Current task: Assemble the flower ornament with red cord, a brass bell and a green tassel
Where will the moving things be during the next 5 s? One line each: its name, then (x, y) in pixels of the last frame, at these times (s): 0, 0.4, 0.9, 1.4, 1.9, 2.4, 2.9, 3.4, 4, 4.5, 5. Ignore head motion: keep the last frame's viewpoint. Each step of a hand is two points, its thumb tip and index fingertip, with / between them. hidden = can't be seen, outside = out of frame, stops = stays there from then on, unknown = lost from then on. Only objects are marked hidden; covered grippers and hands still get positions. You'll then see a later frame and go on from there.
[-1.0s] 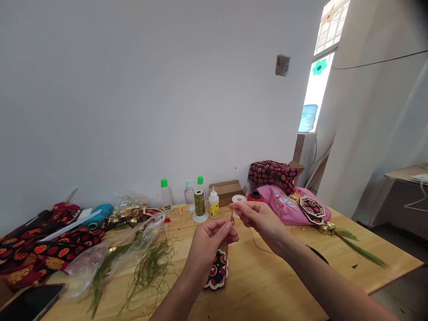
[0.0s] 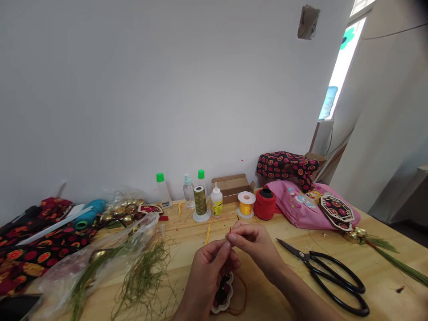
flower-shaped fabric ornament: (220, 291) (220, 291) (220, 291) (220, 291) (220, 291) (220, 291) (223, 275) (215, 271) (207, 267) (198, 278) (200, 276)
red cord: (243, 294) (244, 296) (243, 295) (244, 294) (244, 295) (242, 275) (233, 244) (184, 246) (205, 255) (197, 262) outside
left hand: (232, 242)/(237, 249) (230, 241)/(236, 249) (231, 243)/(236, 244) (233, 244)/(236, 244) (235, 245)/(237, 245) (235, 245)/(241, 241) (217, 234)/(226, 233) (226, 252)/(232, 258) (201, 247)/(212, 240) (197, 254)/(204, 252) (187, 292)/(186, 297)
right hand: (230, 236)/(229, 243) (230, 235)/(228, 245) (231, 235)/(231, 247) (230, 239)/(229, 248) (230, 241)/(229, 248) (238, 230)/(241, 241) (229, 214)/(227, 221) (181, 280)/(196, 290) (216, 247)/(213, 254) (210, 260)/(206, 270) outside

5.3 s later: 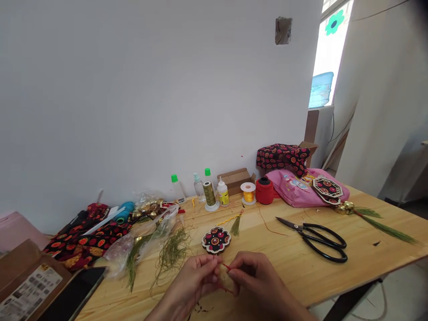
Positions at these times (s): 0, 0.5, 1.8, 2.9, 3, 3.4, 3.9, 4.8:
red cord: (223, 275) (209, 272) (209, 260) (223, 261) (224, 261) (223, 263) (226, 261) (232, 257)
left hand: (221, 258)/(220, 260) (203, 261)/(209, 256) (213, 251)/(212, 261) (219, 261)/(224, 260) (220, 263)/(226, 261) (215, 254)/(219, 246) (223, 264)/(225, 262) (214, 248)/(220, 256)
right hand: (227, 272)/(227, 280) (214, 253)/(212, 258) (212, 255)/(207, 256) (234, 262)/(230, 265) (234, 262)/(230, 266) (235, 263)/(231, 267) (234, 257)/(231, 263) (250, 256)/(248, 263)

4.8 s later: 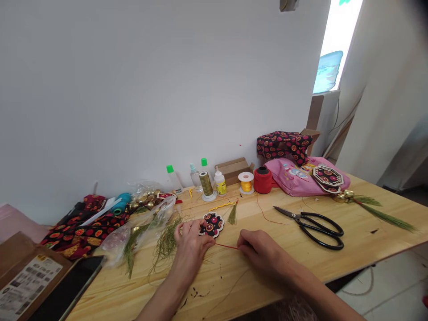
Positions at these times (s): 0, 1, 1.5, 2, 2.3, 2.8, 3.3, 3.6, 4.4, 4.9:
flower-shaped fabric ornament: (211, 226) (214, 223) (219, 221) stops
red cord: (227, 246) (241, 256) (232, 251) (218, 229) (223, 223) (217, 241) (218, 245) (219, 245) (219, 241) (219, 240)
left hand: (210, 238)/(215, 245) (212, 234)/(220, 233) (220, 236)/(225, 238) (222, 234)/(225, 235) (215, 222)/(217, 209) (214, 219)/(217, 220) (217, 223)/(219, 226) (218, 223)/(219, 226) (213, 219)/(216, 220) (213, 218)/(217, 214)
right hand: (245, 245)/(242, 252) (266, 281)/(271, 294) (248, 272)/(253, 284) (222, 224)/(228, 227) (212, 206)/(214, 207) (210, 213)/(212, 216) (211, 216)/(215, 218) (210, 212)/(210, 219) (213, 205)/(205, 211) (210, 212)/(209, 217)

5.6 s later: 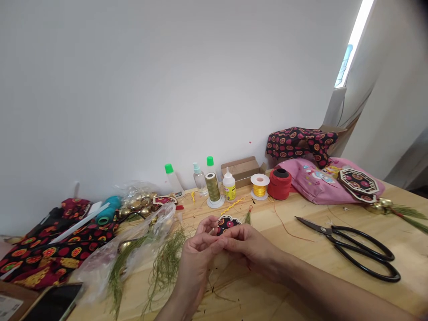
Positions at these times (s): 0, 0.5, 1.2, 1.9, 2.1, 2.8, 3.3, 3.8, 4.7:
red cord: (247, 266) (249, 262) (254, 243) (249, 243) (259, 243) (259, 247) (258, 249) (257, 248) (253, 258)
left hand: (223, 238)/(221, 243) (213, 231)/(217, 230) (229, 167)/(231, 165) (227, 169)/(229, 163) (232, 188)/(235, 182) (240, 202)/(240, 199) (235, 204)/(235, 204) (224, 202)/(225, 196) (144, 253)/(149, 244)
right hand: (221, 238)/(222, 249) (223, 231)/(222, 240) (238, 204)/(234, 209) (244, 198)/(239, 201) (246, 198)/(242, 205) (244, 203)/(243, 213) (240, 208)/(240, 217) (240, 206)/(242, 215) (237, 213)/(234, 217)

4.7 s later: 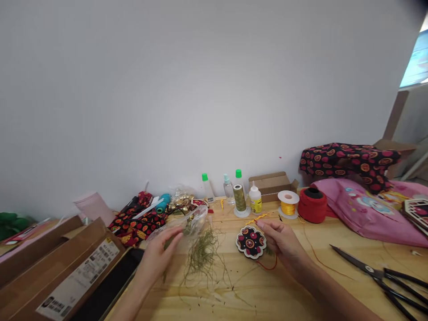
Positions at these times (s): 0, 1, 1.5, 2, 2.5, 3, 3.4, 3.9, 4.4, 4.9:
long green tassel bundle: (171, 244) (171, 244) (186, 229) (193, 234) (197, 249) (190, 262) stops
left hand: (186, 237)/(189, 231) (167, 250)/(170, 253) (184, 236)/(185, 234) (186, 248)/(196, 247) (192, 240)/(195, 232) (183, 234)/(191, 234) (188, 225)/(193, 219) (191, 235)/(194, 236) (190, 237)/(195, 237) (187, 229)/(188, 231)
right hand: (259, 222)/(256, 226) (255, 225)/(256, 232) (256, 224)/(257, 231) (256, 224)/(257, 234) (254, 225)/(259, 235) (254, 226)/(257, 237) (255, 225)/(259, 235) (254, 225)/(255, 235) stops

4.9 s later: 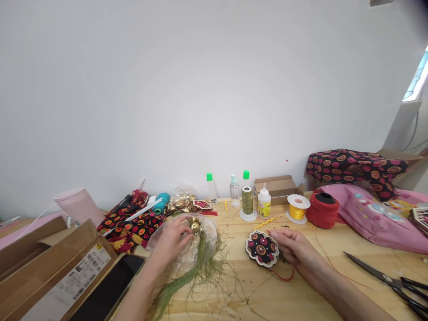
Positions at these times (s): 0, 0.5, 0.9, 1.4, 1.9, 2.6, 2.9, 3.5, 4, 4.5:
red cord: (288, 278) (288, 279) (294, 268) (295, 273) (292, 275) (291, 275) (290, 276) (289, 274) (294, 280) (260, 242)
small gold bead cap: hidden (194, 219) (259, 230) (264, 236) (262, 240) (263, 238) (263, 237) (262, 235) (263, 236) (258, 240)
left hand: (192, 234)/(192, 237) (193, 221)/(194, 220) (256, 236)/(259, 230) (264, 239)/(262, 229) (264, 239)/(260, 244) (265, 238)/(264, 243) (267, 238)/(265, 239) (262, 232)/(262, 240) (264, 235)/(264, 237) (257, 234)/(251, 240)
right hand: (271, 232)/(269, 240) (271, 230)/(267, 239) (275, 230)/(271, 231) (270, 234)/(267, 242) (264, 241)/(259, 252) (266, 236)/(262, 251) (266, 235)/(258, 242) (266, 235)/(262, 247) (268, 234)/(266, 252) (263, 238)/(258, 244)

